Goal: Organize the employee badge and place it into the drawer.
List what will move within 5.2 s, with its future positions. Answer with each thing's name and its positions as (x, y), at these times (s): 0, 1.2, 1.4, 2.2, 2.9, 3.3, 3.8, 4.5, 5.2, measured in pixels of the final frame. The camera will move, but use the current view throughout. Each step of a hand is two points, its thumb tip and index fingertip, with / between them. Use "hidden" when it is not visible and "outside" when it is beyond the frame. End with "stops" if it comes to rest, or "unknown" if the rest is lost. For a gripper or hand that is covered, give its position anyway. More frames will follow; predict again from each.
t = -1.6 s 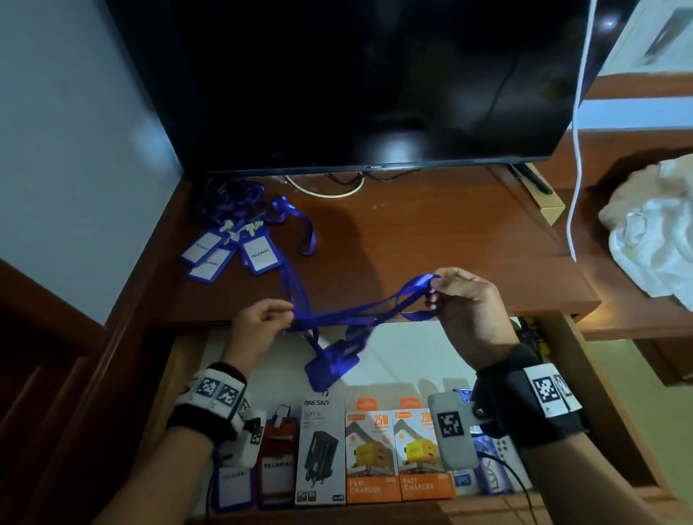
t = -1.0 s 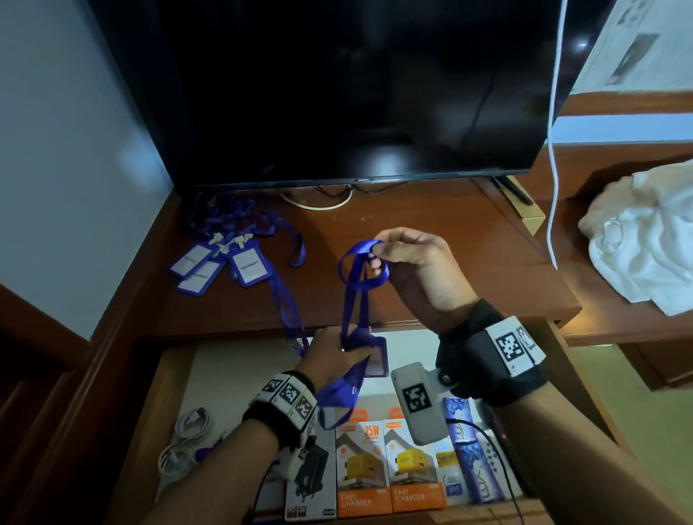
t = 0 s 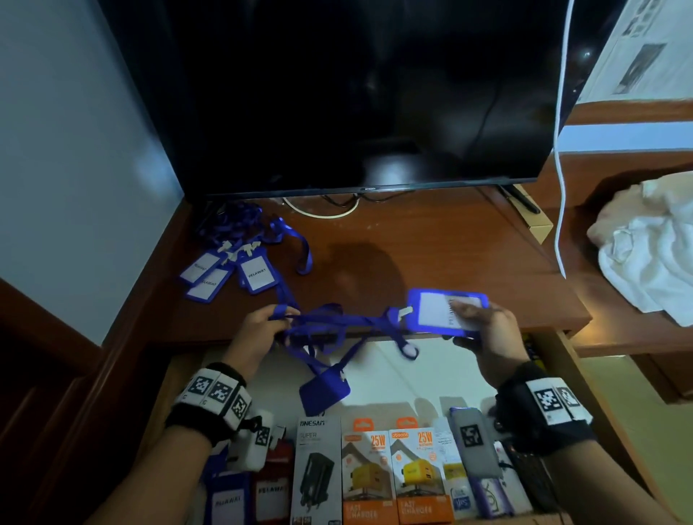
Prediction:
blue badge holder with lanyard: (446, 312) (380, 364) (391, 383) (409, 361) (408, 371) (402, 379) (402, 384) (367, 376) (369, 362)
blue badge holder with lanyard: (325, 390) (299, 397) stops
left hand: (287, 321)/(298, 316) (371, 356)/(369, 328) (385, 367)/(387, 339) (391, 354)/(377, 327) (386, 375)/(366, 353) (381, 384)/(366, 370) (385, 388)/(379, 386) (348, 388)/(345, 389) (358, 376)/(357, 374)
right hand: (454, 307)/(449, 301) (392, 365)/(392, 368) (409, 343)/(412, 330) (420, 366)/(411, 362) (420, 369)/(420, 370) (413, 376)/(413, 380) (413, 378)/(414, 381) (399, 374)/(412, 397) (382, 366)/(386, 389)

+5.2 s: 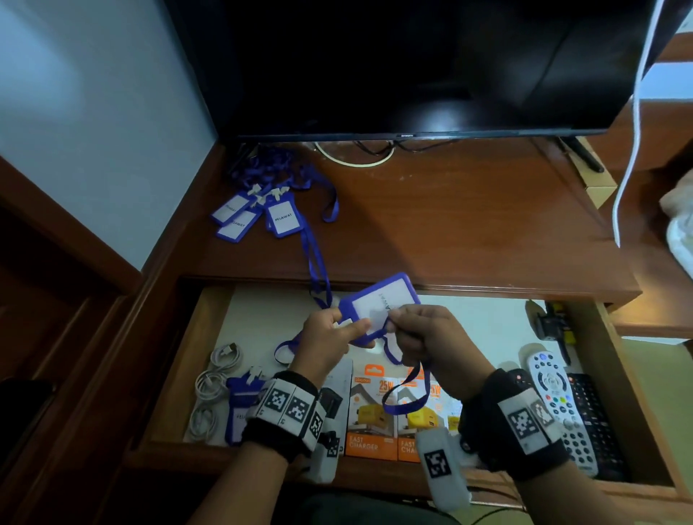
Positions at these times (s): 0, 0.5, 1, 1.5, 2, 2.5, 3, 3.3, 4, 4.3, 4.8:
blue badge holder with lanyard: (380, 307) (418, 341) (425, 344) (424, 257) (401, 268) (402, 349) (349, 337) (315, 309) (252, 358) (221, 401) (241, 412)
blue badge holder with lanyard: (284, 217) (284, 217) (284, 217) (284, 217) (284, 217) (284, 217) (284, 217) (284, 217) (284, 217) (279, 215) (294, 264)
left hand: (368, 320)/(367, 319) (398, 342)/(396, 342) (396, 336)/(404, 337) (397, 268)/(404, 266) (383, 277)/(370, 293) (380, 345)/(369, 350) (321, 331)/(323, 334) (292, 306)/(309, 310) (237, 356)/(230, 356) (236, 375)/(222, 370) (249, 382)/(246, 374)
right hand: (392, 311)/(392, 333) (440, 283)/(425, 293) (437, 304)/(447, 325) (420, 298)/(429, 315) (398, 314)/(409, 347) (405, 306)/(413, 326) (353, 302)/(362, 315) (313, 306)/(303, 306) (278, 270)/(272, 275) (265, 234)/(273, 221) (298, 297)/(300, 269)

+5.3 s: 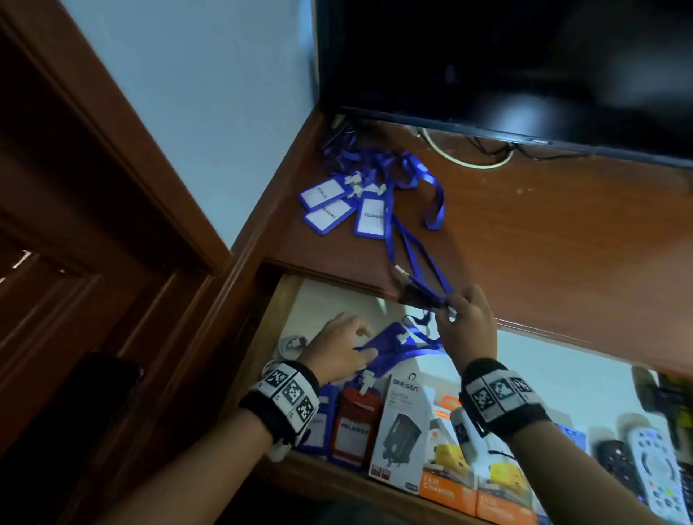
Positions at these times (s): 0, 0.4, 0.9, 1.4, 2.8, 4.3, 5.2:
blue badge holder with lanyard: (384, 349) (387, 362) (390, 352) (393, 342) (633, 239) (518, 330) (520, 311)
blue badge holder with lanyard: (424, 294) (505, 299) (569, 321) (547, 259) (583, 276) stops
left hand: (376, 347)/(372, 333) (420, 345)/(409, 340) (405, 353)/(392, 332) (410, 328)/(409, 326) (633, 335)/(628, 324) (560, 345)/(595, 322) (564, 324)/(561, 275)
right hand: (445, 316)/(443, 313) (513, 313)/(508, 320) (580, 317)/(569, 318) (547, 282)/(532, 276) outside (608, 328)/(611, 330) (569, 361)/(556, 360)

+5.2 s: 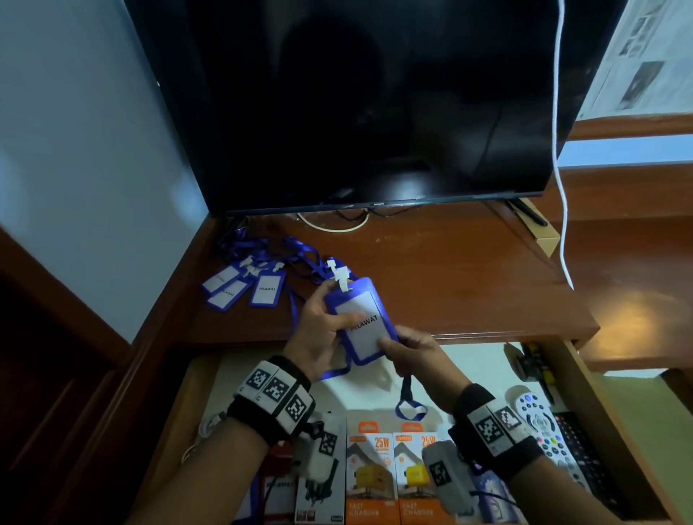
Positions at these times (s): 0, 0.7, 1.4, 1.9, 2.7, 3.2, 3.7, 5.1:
blue badge holder with lanyard: (363, 320) (375, 365) (381, 347) (386, 359) (383, 346) (371, 314) (408, 359) (412, 378)
left hand: (364, 314)/(356, 283) (360, 367)/(362, 356) (360, 347)/(362, 342) (362, 358)/(364, 361) (367, 348)/(360, 354) (359, 322)/(353, 329) (387, 350)/(386, 351) (391, 370)/(390, 384)
right hand: (381, 340)/(373, 342) (401, 351)/(394, 360) (399, 346)/(404, 361) (405, 354)/(426, 372) (424, 343)/(438, 359) (381, 353)/(391, 370) (405, 328)/(414, 335) (397, 356)/(414, 368)

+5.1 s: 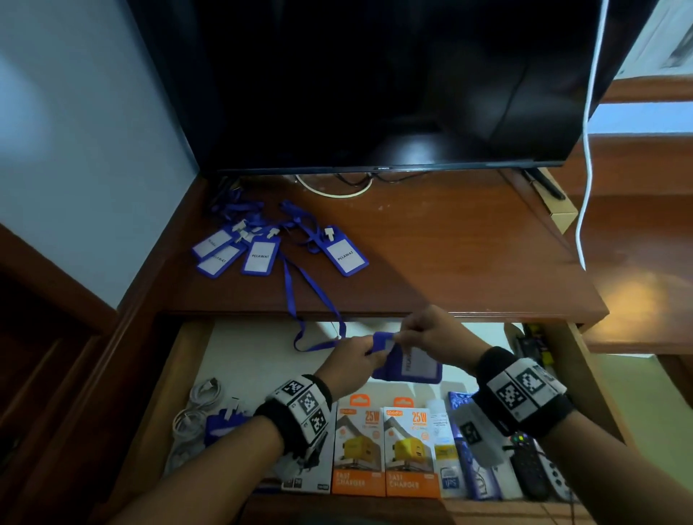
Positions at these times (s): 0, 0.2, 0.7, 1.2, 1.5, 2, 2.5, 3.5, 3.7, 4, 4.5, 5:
blue badge holder with lanyard: (407, 359) (414, 373) (375, 306) (272, 292) (244, 359) (215, 444) (226, 452) (217, 458) (220, 457) (227, 459) stops
blue badge holder with lanyard: (344, 254) (344, 254) (344, 254) (344, 254) (344, 254) (350, 266) (372, 287) (373, 295) (380, 298) (383, 298) (366, 340) (379, 353)
left hand: (385, 349)/(383, 363) (392, 359)/(388, 369) (360, 307)/(372, 313) (274, 307)/(288, 305) (245, 361)/(234, 372) (224, 427)/(216, 423) (237, 424)/(232, 415) (228, 437)/(234, 392) (231, 440)/(231, 391) (311, 347)/(305, 332) (357, 325)/(364, 311) (378, 329)/(395, 301)
right hand: (392, 336)/(409, 350) (400, 332)/(417, 346) (375, 319)/(384, 319) (305, 329)/(294, 339) (336, 272)/(342, 279) (337, 306)/(352, 274) (380, 326)/(377, 318) (382, 323)/(379, 317) (388, 316)/(391, 314) (392, 318)/(398, 323) (370, 351)/(374, 335) (395, 293)/(389, 313)

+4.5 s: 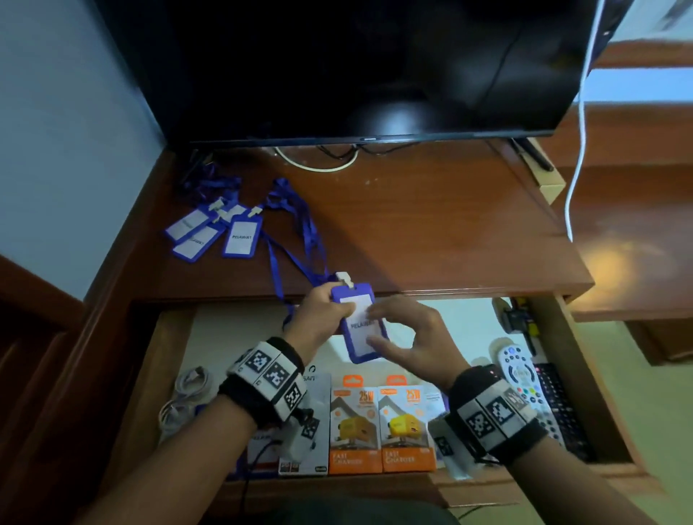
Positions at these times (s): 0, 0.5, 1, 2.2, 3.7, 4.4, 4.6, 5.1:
blue badge holder with lanyard: (361, 323) (377, 337) (376, 273) (360, 296) (372, 337) (339, 279) (353, 292) (364, 376)
left hand: (351, 308)/(357, 293) (376, 313)/(393, 282) (360, 260)/(356, 230) (337, 304)/(340, 296) (350, 337)/(349, 330) (321, 290)/(320, 279) (334, 298)/(333, 295) (339, 367)/(336, 367)
right hand: (368, 336)/(371, 319) (394, 274)/(386, 295) (383, 295)/(379, 295) (392, 305)/(390, 339) (366, 312)/(374, 328) (342, 315)/(342, 345) (341, 329)/(338, 341) (347, 326)/(364, 344)

